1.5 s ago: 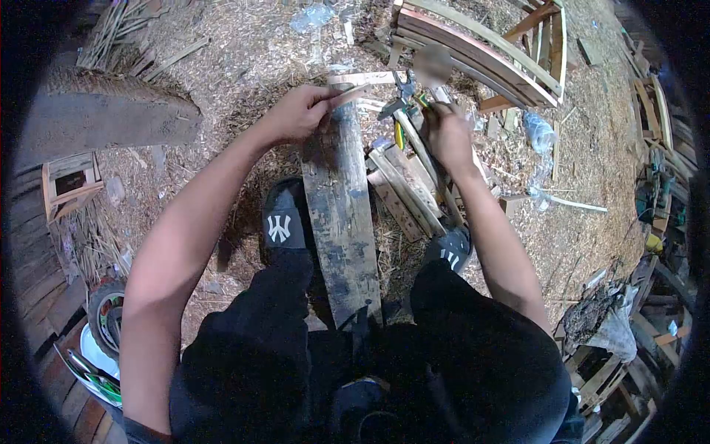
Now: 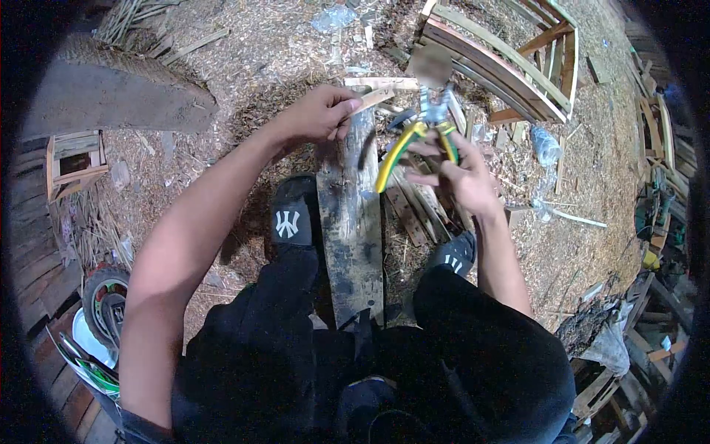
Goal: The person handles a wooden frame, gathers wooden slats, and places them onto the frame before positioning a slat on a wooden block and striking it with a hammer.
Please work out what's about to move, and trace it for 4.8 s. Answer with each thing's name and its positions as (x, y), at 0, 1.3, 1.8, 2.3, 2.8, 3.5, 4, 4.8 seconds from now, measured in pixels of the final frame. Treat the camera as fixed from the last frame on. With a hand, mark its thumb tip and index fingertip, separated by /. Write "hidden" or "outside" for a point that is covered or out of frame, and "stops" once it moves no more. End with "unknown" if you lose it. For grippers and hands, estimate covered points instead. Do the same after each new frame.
thin wooden slat: (368, 100) (345, 119) (318, 121) (327, 113) (343, 106) (368, 120) (359, 139) (338, 111)
green and yellow pliers: (424, 128) (381, 144) (360, 156) (382, 148) (449, 116) stops
left hand: (360, 102)/(362, 115) (354, 119)/(346, 137) (312, 124)/(311, 137) (315, 121)/(317, 119) (336, 114)/(340, 96) (360, 133)/(366, 116) (355, 150)/(366, 134) (329, 121)/(345, 99)
right hand: (439, 163)/(424, 132) (373, 160)/(373, 152) (359, 160)/(362, 156) (395, 155)/(392, 149) (460, 128)/(469, 116) (397, 123)/(394, 112) (388, 160)/(384, 135) (435, 171)/(437, 153)

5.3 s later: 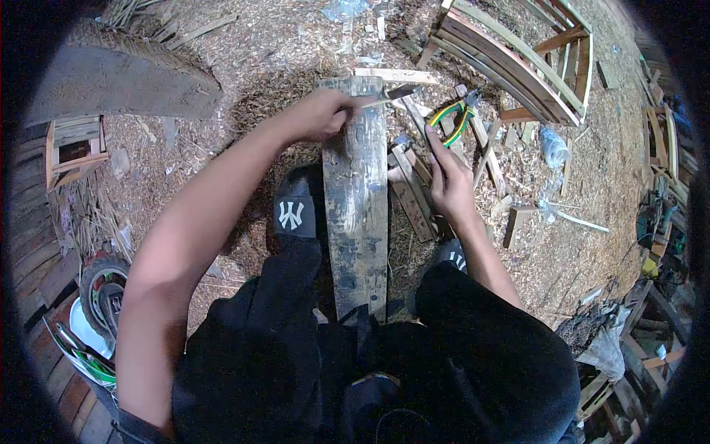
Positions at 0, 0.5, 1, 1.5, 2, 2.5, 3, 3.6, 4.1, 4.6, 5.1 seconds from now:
wooden-handled hammer: (423, 127) (418, 125) (418, 121) (414, 120) (410, 122) (432, 116) (431, 123) (432, 127) (425, 128) (419, 127) (437, 122)
left hand: (340, 112)/(374, 103) (337, 113)/(366, 102) (335, 111)/(368, 102) (335, 111)/(364, 99) (334, 112)/(355, 105) (334, 116)/(360, 104) (342, 111)/(383, 88) (334, 119)/(382, 91) stops

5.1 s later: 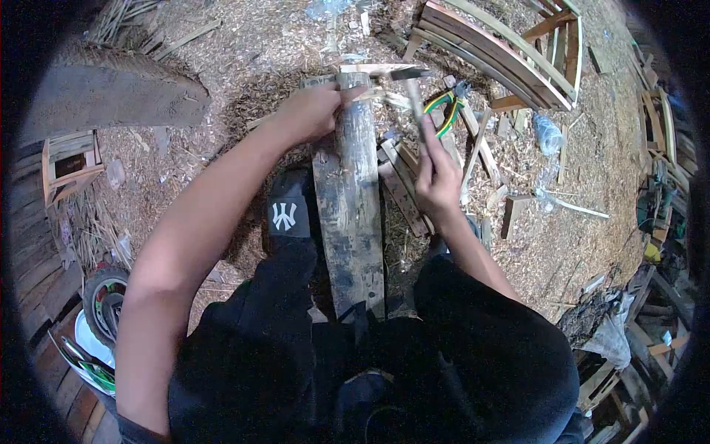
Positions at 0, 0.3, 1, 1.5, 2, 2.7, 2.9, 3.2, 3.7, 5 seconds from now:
wooden-handled hammer: (419, 113) (404, 119) (404, 117) (412, 116) (422, 112) (404, 119) (414, 115) (422, 112) (418, 116) (405, 133)
left hand: (322, 115)/(363, 86) (322, 115)/(358, 91) (325, 113)/(340, 102) (320, 118)/(364, 87) (323, 116)/(359, 87) (320, 118)/(344, 94) (325, 116)/(339, 104) (330, 110)/(343, 99) (326, 103)/(339, 95) (345, 120)/(350, 105)
right hand: (427, 153)/(428, 119) (423, 155)/(419, 119) (420, 153)/(411, 118) (425, 153)/(420, 121) (429, 148)/(429, 112) (423, 155)/(414, 122) (429, 151)/(424, 115) (431, 145)/(431, 112) (428, 147)/(427, 119) (412, 153)/(406, 131)

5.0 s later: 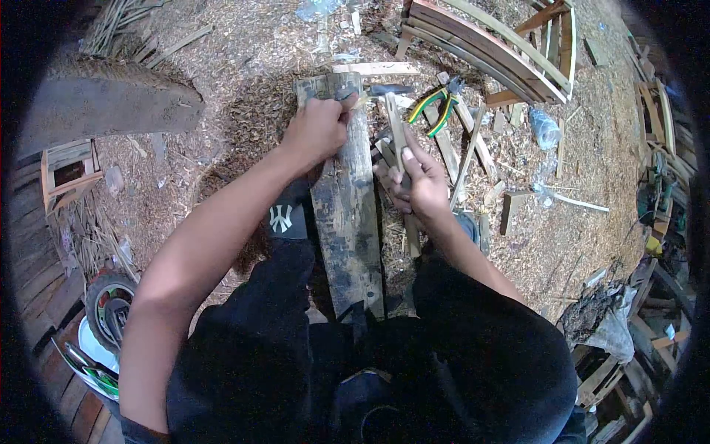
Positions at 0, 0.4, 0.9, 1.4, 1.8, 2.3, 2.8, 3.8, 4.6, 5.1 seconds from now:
wooden-handled hammer: (398, 131) (411, 117) (405, 108) (415, 114) (425, 113) (404, 118) (401, 123) (412, 133) (410, 122) (413, 127)
left hand: (338, 120)/(343, 106) (328, 103)/(340, 98) (332, 102)/(338, 100) (321, 109)/(336, 102) (318, 115)/(340, 102) (314, 119)/(351, 101) (320, 117)/(351, 103) (343, 112)/(349, 102) (339, 107)/(347, 100) (335, 115)/(328, 114)
right hand: (405, 151)/(399, 130) (426, 146)/(426, 114) (433, 144)/(413, 111) (431, 134)/(423, 111) (434, 130)/(428, 109) (429, 149)/(412, 118) (426, 155)/(411, 124) (419, 157)/(417, 134) (423, 134)/(413, 116) (425, 144)/(416, 125)

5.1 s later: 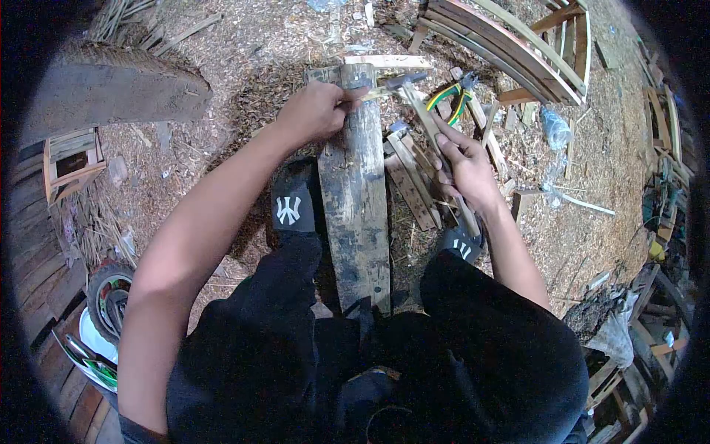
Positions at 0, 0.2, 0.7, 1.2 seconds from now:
left hand: (348, 107)/(340, 106) (334, 112)/(341, 101) stops
right hand: (440, 139)/(431, 119) (440, 139)/(432, 118) (443, 136)/(434, 108) (441, 161)/(429, 130)

